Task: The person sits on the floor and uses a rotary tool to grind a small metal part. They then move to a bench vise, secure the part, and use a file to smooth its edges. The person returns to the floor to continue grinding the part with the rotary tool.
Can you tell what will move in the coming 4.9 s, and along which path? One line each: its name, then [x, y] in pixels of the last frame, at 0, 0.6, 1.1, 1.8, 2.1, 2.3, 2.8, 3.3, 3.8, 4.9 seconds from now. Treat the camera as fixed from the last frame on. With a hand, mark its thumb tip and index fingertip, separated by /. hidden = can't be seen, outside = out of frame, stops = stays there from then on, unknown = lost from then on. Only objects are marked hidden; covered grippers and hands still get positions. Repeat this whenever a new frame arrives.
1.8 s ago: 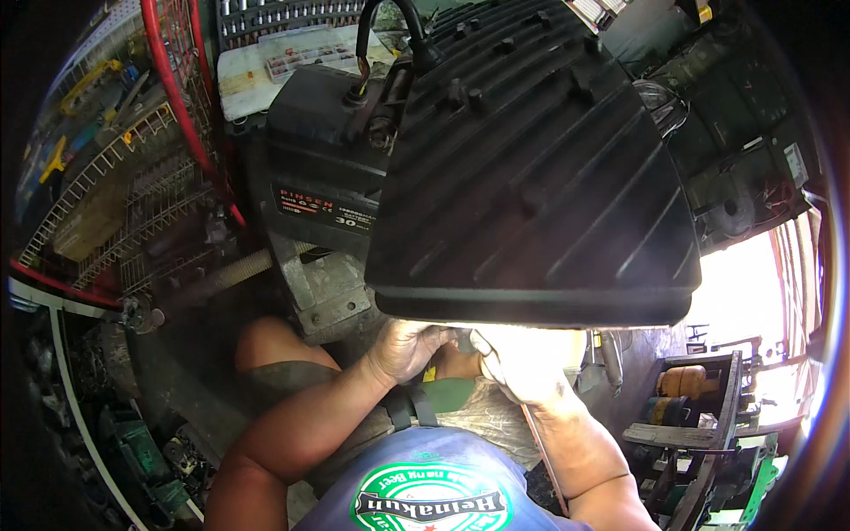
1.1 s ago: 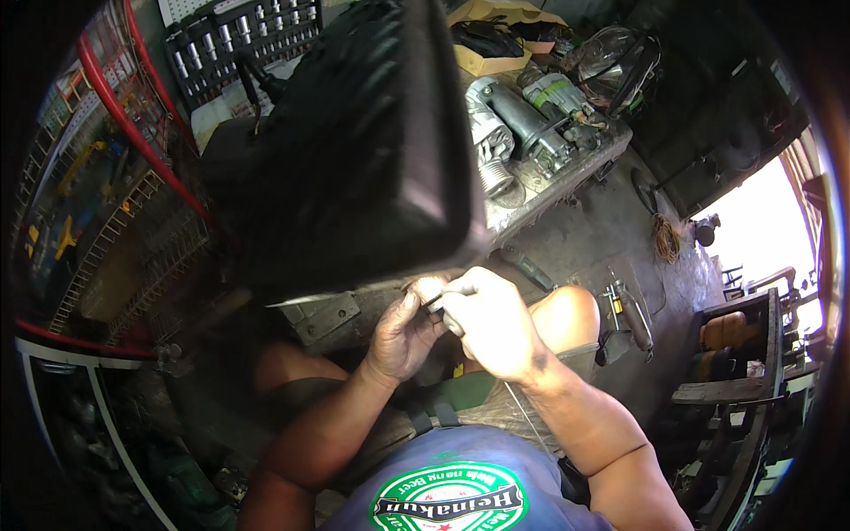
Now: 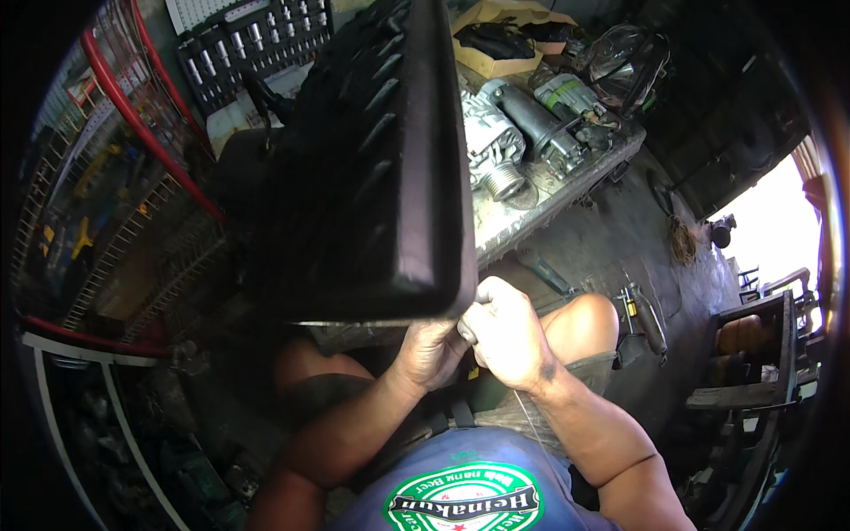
motor armature with copper commutator: hidden [412, 245] [415, 252] [418, 261] [420, 265] [419, 248] [404, 244] hidden hidden hidden
left hand: [452, 304]/[471, 276] [416, 286]/[452, 272] [423, 289]/[463, 282] [419, 289]/[461, 280] [424, 289]/[459, 279] [419, 287]/[456, 276] [416, 293]/[456, 282] [428, 295]/[469, 285] [426, 289]/[466, 279] [436, 315]/[461, 292]

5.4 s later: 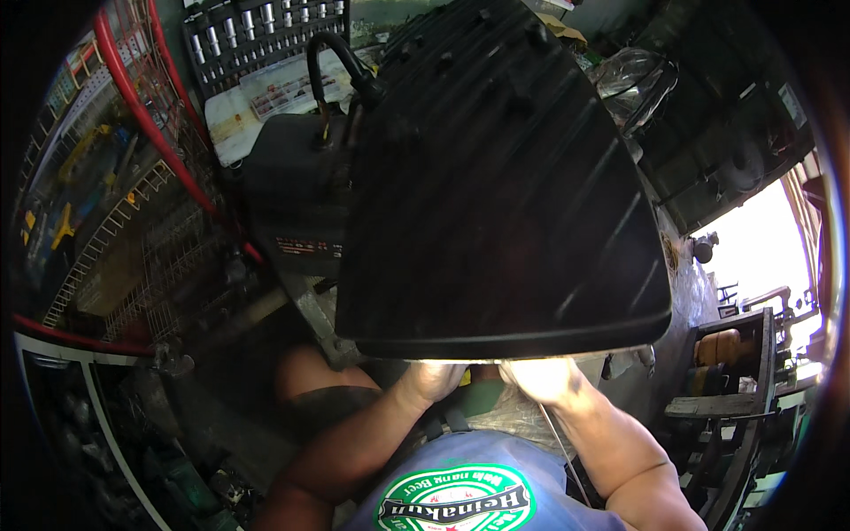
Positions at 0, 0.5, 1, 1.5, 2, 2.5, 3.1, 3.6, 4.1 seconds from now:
left hand: [460, 330]/[482, 306] [458, 327]/[480, 305] [457, 336]/[477, 298] [442, 311]/[482, 302] [437, 309]/[472, 300] [454, 326]/[475, 307] [440, 316]/[474, 306] [441, 325]/[468, 297] [453, 330]/[472, 305]
right hand: [486, 338]/[482, 330] [489, 324]/[494, 336] [493, 316]/[491, 329] [501, 336]/[499, 343] [491, 325]/[490, 342] [490, 320]/[488, 328] [493, 318]/[490, 329] [484, 312]/[484, 332] [493, 346]/[492, 340]

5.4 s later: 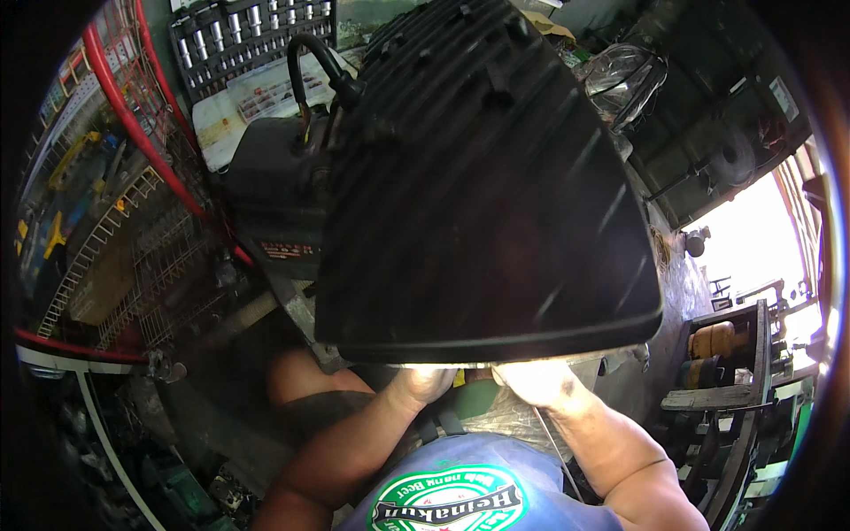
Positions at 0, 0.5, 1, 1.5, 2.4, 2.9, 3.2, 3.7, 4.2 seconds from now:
thin orange-yellow hacksaw blade: [537, 413] [535, 412] [530, 410] [543, 391] [543, 383] [541, 407] [538, 425] [538, 432] [541, 437]
motor armature with copper commutator: hidden hidden hidden [417, 261] [412, 264] hidden hidden hidden [432, 283]
left hand: [447, 333]/[469, 305] [434, 334]/[457, 297] [422, 314]/[460, 307] [423, 309]/[467, 297] [412, 315]/[464, 301] [423, 306]/[469, 295] [432, 306]/[469, 294] [452, 319]/[478, 298] [445, 322]/[485, 302]
right hand: [476, 340]/[469, 332] [473, 331]/[468, 327] [468, 314]/[465, 323] [513, 354]/[515, 356] [513, 345]/[504, 340] [483, 338]/[480, 337] [480, 332]/[476, 335] [493, 344]/[479, 319] [502, 358]/[493, 337]

